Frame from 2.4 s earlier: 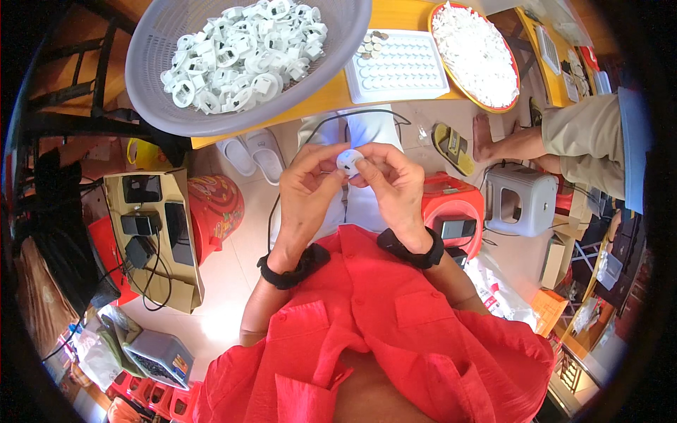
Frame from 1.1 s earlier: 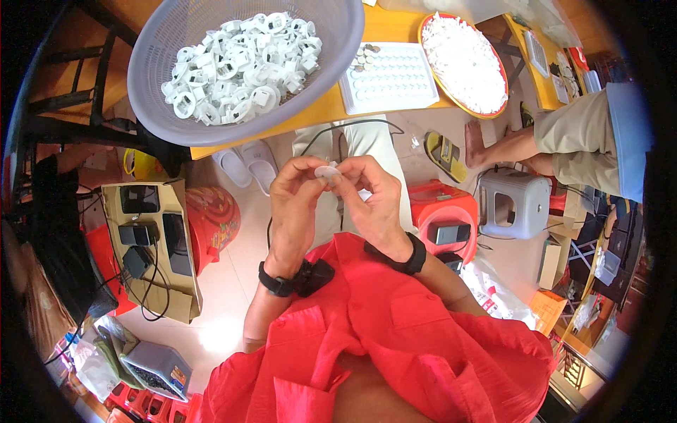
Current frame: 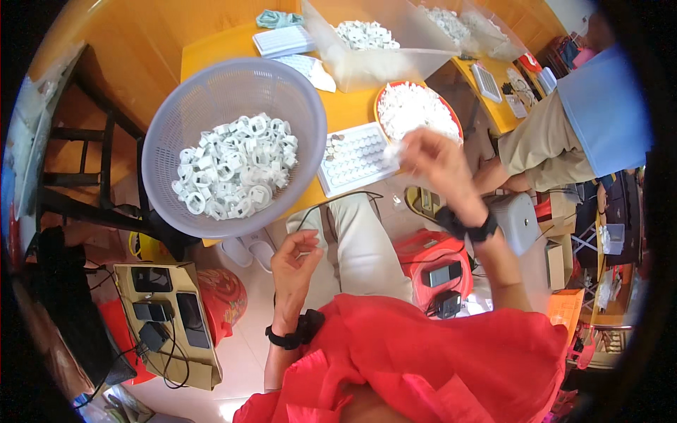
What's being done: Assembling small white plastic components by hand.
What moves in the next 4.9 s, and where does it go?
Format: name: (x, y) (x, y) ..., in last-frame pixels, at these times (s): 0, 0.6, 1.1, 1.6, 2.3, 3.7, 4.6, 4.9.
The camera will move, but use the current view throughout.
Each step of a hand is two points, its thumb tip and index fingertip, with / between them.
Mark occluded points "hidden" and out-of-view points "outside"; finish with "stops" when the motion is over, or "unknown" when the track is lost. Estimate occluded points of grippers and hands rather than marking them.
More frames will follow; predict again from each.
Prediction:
round white LED light housing: hidden hidden hidden hidden (268, 137) (336, 238) (330, 237) (330, 238)
left hand: (321, 252)/(314, 233) (311, 255)/(309, 242) (308, 256)/(306, 244) (307, 256)/(307, 244) (293, 248)/(293, 236) (321, 238)/(332, 225) stops
right hand: (405, 153)/(403, 150) (357, 110)/(355, 106) (269, 162)/(253, 152) (269, 166)/(257, 157) (275, 127)/(261, 133) (359, 149)/(355, 145) (354, 139)/(350, 135) (357, 140)/(351, 135)

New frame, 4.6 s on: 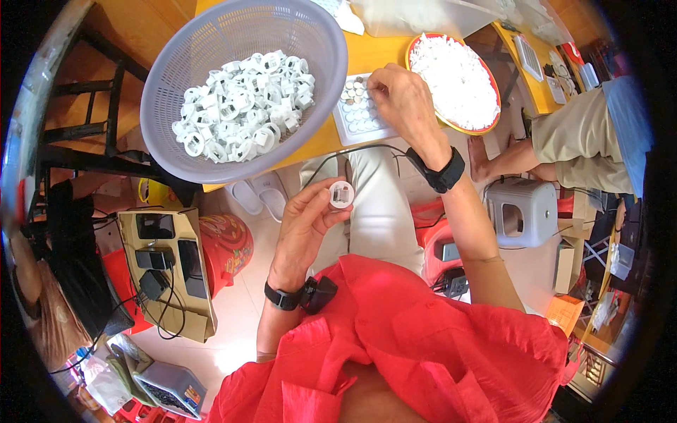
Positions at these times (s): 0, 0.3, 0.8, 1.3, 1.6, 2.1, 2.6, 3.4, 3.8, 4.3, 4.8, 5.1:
round white LED light housing: (341, 195) (340, 195) (339, 191) (342, 196) (343, 192) (343, 194) (335, 197) (339, 195) (342, 197) (344, 200) (352, 198) (360, 197)
silver button cell battery: hidden (374, 87) (347, 191) (343, 198) (343, 193) hidden hidden hidden hidden hidden hidden hidden
left hand: (324, 192)/(339, 180) (323, 194)/(338, 180) (323, 192)/(337, 176) (335, 199)/(342, 184) (326, 192)/(340, 176) (329, 194)/(341, 180) (318, 196)/(331, 182) (324, 195)/(337, 180) (330, 197)/(340, 182) (338, 201)/(344, 187) (340, 198)/(350, 183) (350, 198)/(361, 185)
right hand: (378, 89)/(375, 84) (382, 91)/(375, 84) (360, 193)/(357, 186) (357, 201)/(353, 201) (364, 207)/(353, 195) (368, 210)/(353, 191) (370, 79)/(363, 74) (366, 190)/(359, 184) (360, 200)/(354, 196) (359, 209)/(353, 202) (361, 198)/(359, 191) (365, 196)/(370, 190)

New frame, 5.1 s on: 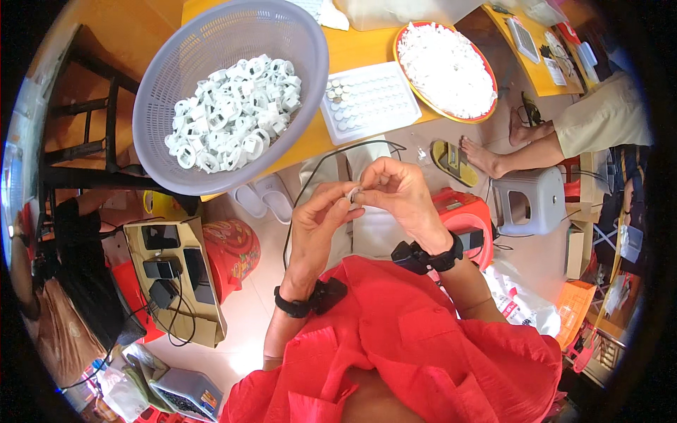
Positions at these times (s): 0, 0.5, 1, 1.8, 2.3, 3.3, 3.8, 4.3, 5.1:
round white LED light housing: (353, 197) (352, 202) (326, 201) (330, 201) (333, 201) (339, 202) (344, 205) (342, 198) (343, 198)
small white plastic battery cover: hidden hidden hidden (437, 79) (423, 100) (340, 200) hidden hidden hidden
left hand: (343, 198)/(353, 184) (337, 201)/(348, 187) (309, 201)/(319, 186) unknown
right hand: (358, 195)/(362, 188) (358, 196)/(362, 186) (437, 82)/(438, 73) (436, 88)/(439, 74) (432, 103)/(425, 94) (350, 198)/(347, 192) (354, 204)/(346, 200) (353, 204)/(346, 197) (347, 197)/(349, 193)

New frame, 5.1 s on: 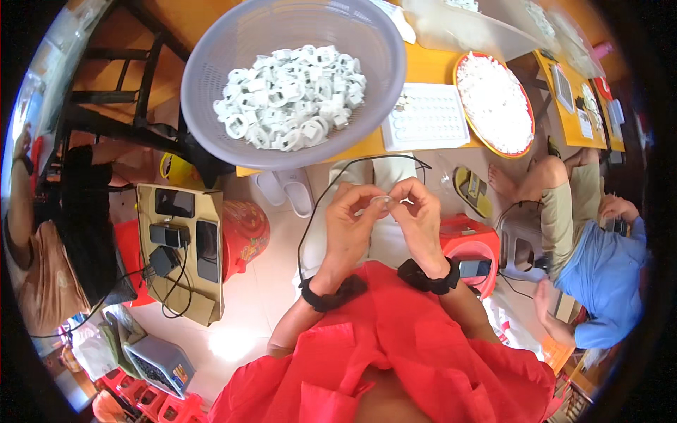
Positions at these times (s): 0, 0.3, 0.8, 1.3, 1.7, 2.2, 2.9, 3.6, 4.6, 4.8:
round white LED light housing: (383, 202) (377, 203) (380, 206) (380, 211) (368, 209) (353, 212) outside hidden hidden hidden
round white LED light housing: hidden hidden hidden hidden hidden hidden hidden hidden (365, 67) (386, 179)
left hand: (382, 202)/(384, 195) (374, 198)/(377, 191) (372, 212)/(377, 192) (364, 217)/(374, 202) (359, 215)/(360, 198) (345, 214)/(349, 205) (359, 218)/(366, 201) (364, 222)/(372, 210) (341, 206)/(352, 195) (357, 192)/(371, 175)
right hand: (386, 202)/(390, 199) (385, 199)/(388, 196) (390, 205)/(386, 197) (386, 208)/(380, 202) (380, 208)/(377, 203) (365, 218)/(366, 214) (488, 9)/outside (337, 70)/(329, 73) (381, 75)/(389, 69) (402, 200)/(401, 188)

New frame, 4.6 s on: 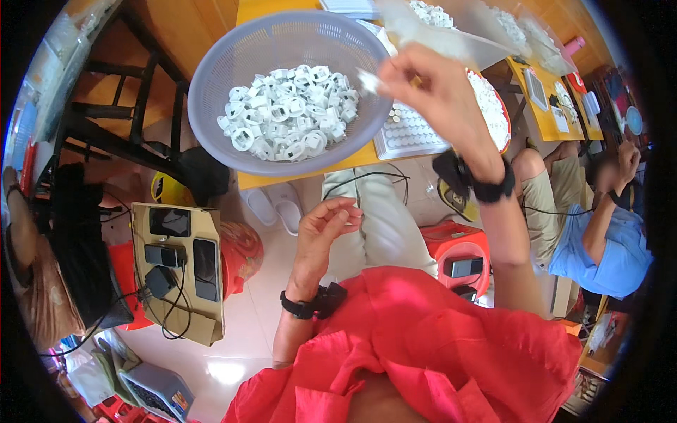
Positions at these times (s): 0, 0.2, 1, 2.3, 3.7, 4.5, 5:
round white LED light housing: (369, 81) (389, 182) (387, 198) (383, 196) (387, 205) (381, 198) (380, 196)
left hand: (344, 213)/(353, 203) (360, 197)/(371, 182) (373, 198)/(383, 184) (375, 204)/(376, 184) (380, 213)/(381, 195) (370, 206)/(373, 187) (375, 207)/(375, 188)
right hand: (384, 88)/(389, 83) (403, 200)/(403, 189) (432, 150)/(433, 145) (398, 197)/(399, 188) (412, 110)/(411, 104) (405, 193)/(403, 186) (392, 200)/(391, 196)

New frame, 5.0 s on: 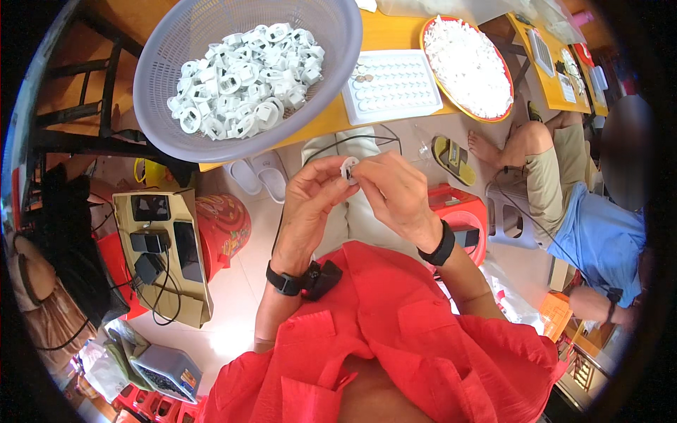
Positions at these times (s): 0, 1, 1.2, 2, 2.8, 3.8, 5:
round white LED light housing: (350, 169) (356, 176) (360, 180) (357, 184) (358, 184) (357, 179) (361, 186)
small white plastic battery cover: hidden hidden hidden hidden (469, 60) (361, 177) (365, 184)
left hand: (344, 182)/(344, 159) (353, 186)/(356, 167) (357, 190)/(360, 172) (347, 184)/(352, 173) (347, 185)/(351, 172) (340, 176)/(352, 162) (347, 179)/(360, 169)
right hand: (363, 173)/(360, 169) (369, 177)/(370, 172) (368, 180)/(370, 175) (376, 166)/(377, 154) (470, 65)/(471, 63) (371, 178)/(365, 173) (374, 185)/(374, 178)

